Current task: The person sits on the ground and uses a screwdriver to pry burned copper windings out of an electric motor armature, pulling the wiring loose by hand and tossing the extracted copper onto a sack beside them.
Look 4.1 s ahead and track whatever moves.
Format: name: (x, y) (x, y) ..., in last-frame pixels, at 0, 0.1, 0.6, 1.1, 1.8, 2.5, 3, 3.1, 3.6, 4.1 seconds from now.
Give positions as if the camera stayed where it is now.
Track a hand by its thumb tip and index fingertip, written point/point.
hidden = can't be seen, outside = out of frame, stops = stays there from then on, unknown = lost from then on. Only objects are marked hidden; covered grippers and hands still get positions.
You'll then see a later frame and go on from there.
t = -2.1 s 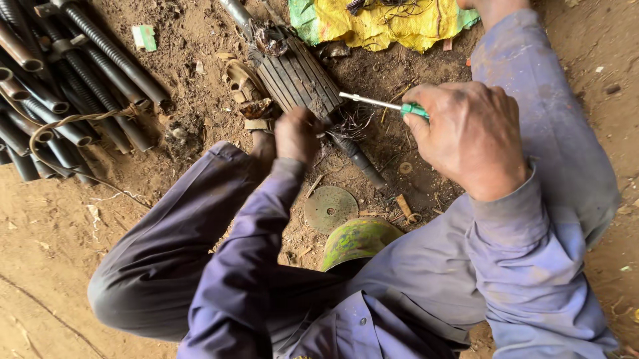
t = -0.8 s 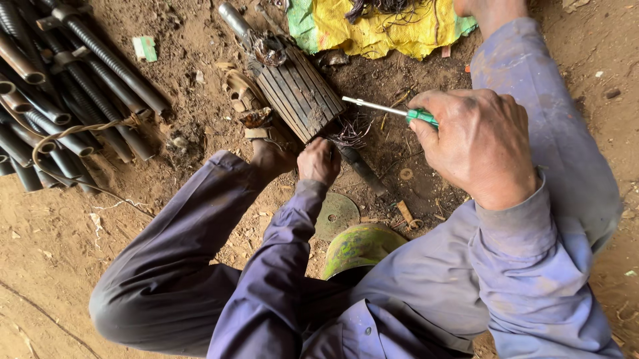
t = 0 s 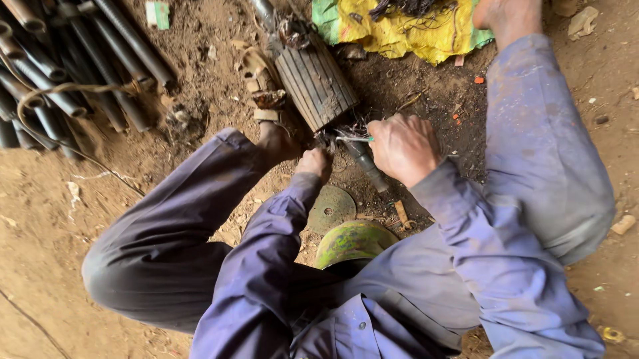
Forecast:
green-handled screwdriver: (367, 139) (363, 141) (366, 146) (366, 142) (369, 148) (377, 147) (378, 146) (378, 146) (381, 141) (390, 136)
left hand: (336, 152)/(327, 160) (334, 146)/(329, 157) (324, 133)/(319, 135) (321, 127)/(312, 127) (334, 151)/(330, 139) (330, 151)/(327, 147) (333, 152)/(329, 153) (330, 155)/(328, 152) (332, 148)/(332, 137) (340, 144)/(343, 126)
right hand: (377, 140)/(380, 139) (371, 136)/(376, 138) (373, 144)/(376, 142) (373, 143)/(377, 143) (383, 141)/(387, 148) (391, 143)/(397, 148) (388, 144)/(396, 148) (390, 144)/(396, 147) (391, 138)/(399, 142) (398, 139)/(407, 134)

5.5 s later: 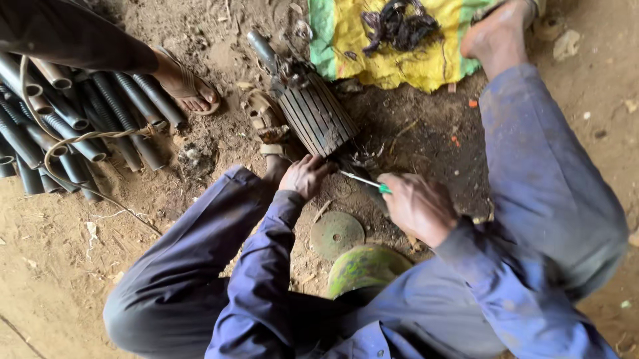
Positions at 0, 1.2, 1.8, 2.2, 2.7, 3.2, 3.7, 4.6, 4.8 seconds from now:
green-handled screwdriver: (372, 183) (362, 185) (332, 204) (319, 199) hidden hidden hidden hidden hidden
right hand: (385, 192)/(386, 187) (374, 188)/(372, 181) (325, 206)/(327, 205) (309, 195)/(308, 195) (332, 201)/(339, 207) (336, 171)/(340, 171) (335, 171)/(338, 180) (337, 162)/(338, 170) (341, 161)/(345, 168)

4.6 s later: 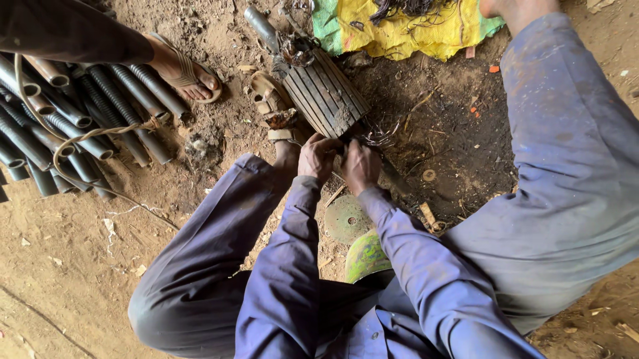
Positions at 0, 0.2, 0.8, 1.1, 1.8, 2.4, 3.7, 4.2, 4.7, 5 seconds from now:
small clump of burned winding: (339, 150) (342, 153) (419, 116) (388, 70) stops
burned copper wire strands: (380, 133) (380, 133) (380, 133) (380, 133) (369, 139) (372, 140) (386, 140) stops
left hand: (334, 151)/(340, 144) (331, 151)/(338, 144) (332, 145)/(328, 150) (341, 157)/(333, 159) (357, 154)/(349, 167) (348, 152)/(344, 162) (364, 149)/(359, 154) (351, 153)/(345, 163) (352, 151)/(348, 157) (341, 149)/(343, 158)
right hand: (347, 142)/(349, 151) (352, 141)/(357, 149) (406, 118)/(420, 104) (390, 142)/(406, 128) (365, 157)/(380, 150) (369, 152)/(384, 150) (404, 131)/(401, 134) (353, 146)/(351, 156) (349, 141)/(358, 152) (350, 144)/(353, 154)

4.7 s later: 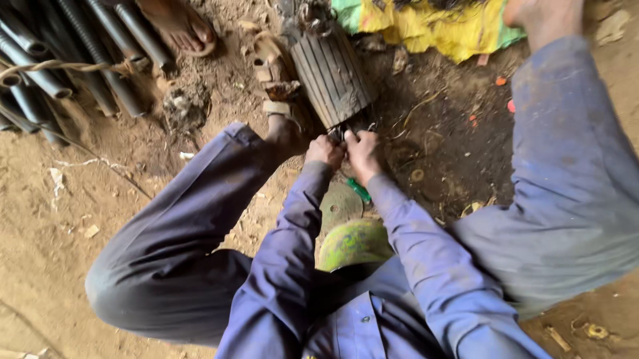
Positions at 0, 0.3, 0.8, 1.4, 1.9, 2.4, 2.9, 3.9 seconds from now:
left hand: (346, 137)/(339, 143) (335, 134)/(334, 144) (267, 79)/(264, 59) (310, 147)/(305, 132) (319, 164)/(325, 127) (324, 157)/(332, 132) (329, 166)/(317, 135) (324, 188)/(329, 136)
right hand: (345, 127)/(351, 140) (345, 130)/(346, 141) (356, 136)/(351, 141) (371, 143)/(371, 139) (387, 124)/(387, 129) (375, 124)/(375, 134) (383, 142)/(376, 146) (358, 162)/(358, 173)

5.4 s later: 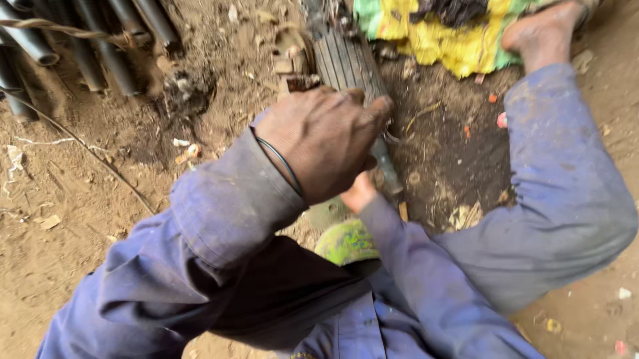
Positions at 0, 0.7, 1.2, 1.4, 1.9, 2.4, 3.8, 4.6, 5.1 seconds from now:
burned copper wire strands: (405, 131) (405, 131) (405, 131) (405, 131) (405, 131) (407, 122) (395, 117) (393, 115) (388, 112)
left hand: (374, 143)/(373, 109) (359, 181)/(356, 133) (355, 183)/(373, 116) (358, 180)/(374, 117) (355, 185)/(374, 125) (337, 168)/(360, 127) (344, 163)/(357, 125) (366, 179)/(377, 122) (370, 175)/(371, 126)
right hand: (355, 150)/(337, 146) (349, 131)/(334, 124) (350, 138)/(331, 133) (346, 146)/(330, 153) (376, 143)/(403, 120) (385, 128)/(386, 119) (352, 141)/(361, 132) (356, 138)/(369, 136) (362, 137)/(371, 138)

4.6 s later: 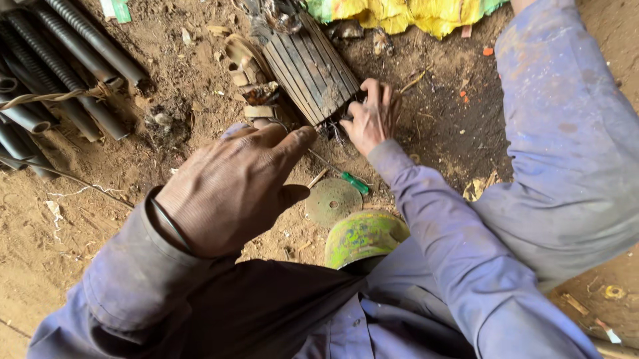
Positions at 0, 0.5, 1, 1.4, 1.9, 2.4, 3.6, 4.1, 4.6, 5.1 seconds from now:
burned copper wire strands: (357, 102) (354, 99) (383, 91) (389, 71) hidden hidden hidden hidden hidden hidden
left hand: (310, 191)/(313, 128) (314, 186)/(310, 132) (292, 172)/(289, 138) (286, 179)/(286, 129) (286, 169)/(296, 119) (295, 184)/(303, 128) (263, 179)/(269, 127) (271, 177)/(273, 115) (261, 170)/(254, 122) (258, 172)/(247, 119)
right hand: (343, 125)/(356, 121) (351, 123)/(360, 122) (377, 91)/(383, 80) (383, 74)/(387, 68) (384, 88)/(402, 79) (357, 121)/(361, 123) (338, 146)/(326, 124) (324, 142)/(330, 113) (333, 142)/(331, 114) (328, 139)/(336, 112)

